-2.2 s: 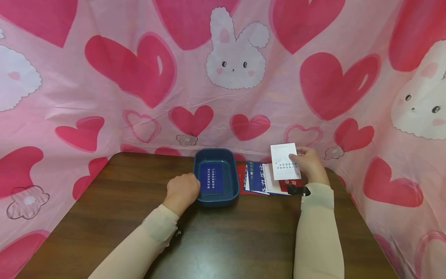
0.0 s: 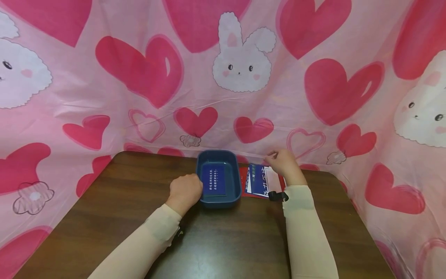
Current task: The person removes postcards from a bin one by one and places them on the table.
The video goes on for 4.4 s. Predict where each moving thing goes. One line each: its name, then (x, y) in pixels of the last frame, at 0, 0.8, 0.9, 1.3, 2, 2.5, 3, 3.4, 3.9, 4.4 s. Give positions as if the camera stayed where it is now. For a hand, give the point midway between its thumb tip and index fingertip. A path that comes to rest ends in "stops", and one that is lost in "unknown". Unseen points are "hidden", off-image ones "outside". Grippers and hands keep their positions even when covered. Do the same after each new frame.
blue postcard with white text: (215, 180) (215, 180) (215, 180) (215, 180) (215, 180) (214, 181) (213, 179) (220, 175) (237, 159) (267, 159)
right hand: (267, 158) (240, 160) (235, 159) (213, 162) (210, 171) (211, 174) (213, 175) (219, 165) (242, 150) (274, 150)

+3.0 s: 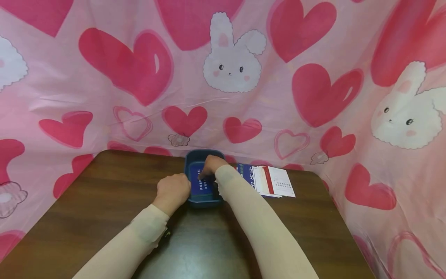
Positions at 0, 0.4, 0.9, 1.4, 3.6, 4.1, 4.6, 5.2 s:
blue postcard with white text: (202, 179) (209, 175) (227, 158) (255, 158) (283, 182) (285, 182) stops
right hand: (201, 175) (208, 164) (231, 150) (262, 150) (292, 178) (262, 163) (222, 163) (203, 168)

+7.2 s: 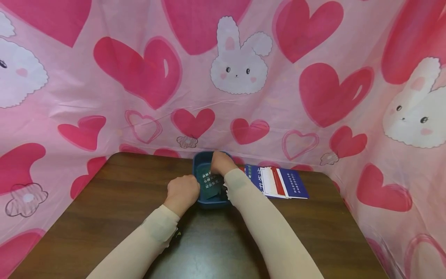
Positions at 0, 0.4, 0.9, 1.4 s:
green postcard with white text: (210, 181) (216, 166) (256, 156) (292, 167)
right hand: (212, 167) (218, 158) (261, 148) (300, 162)

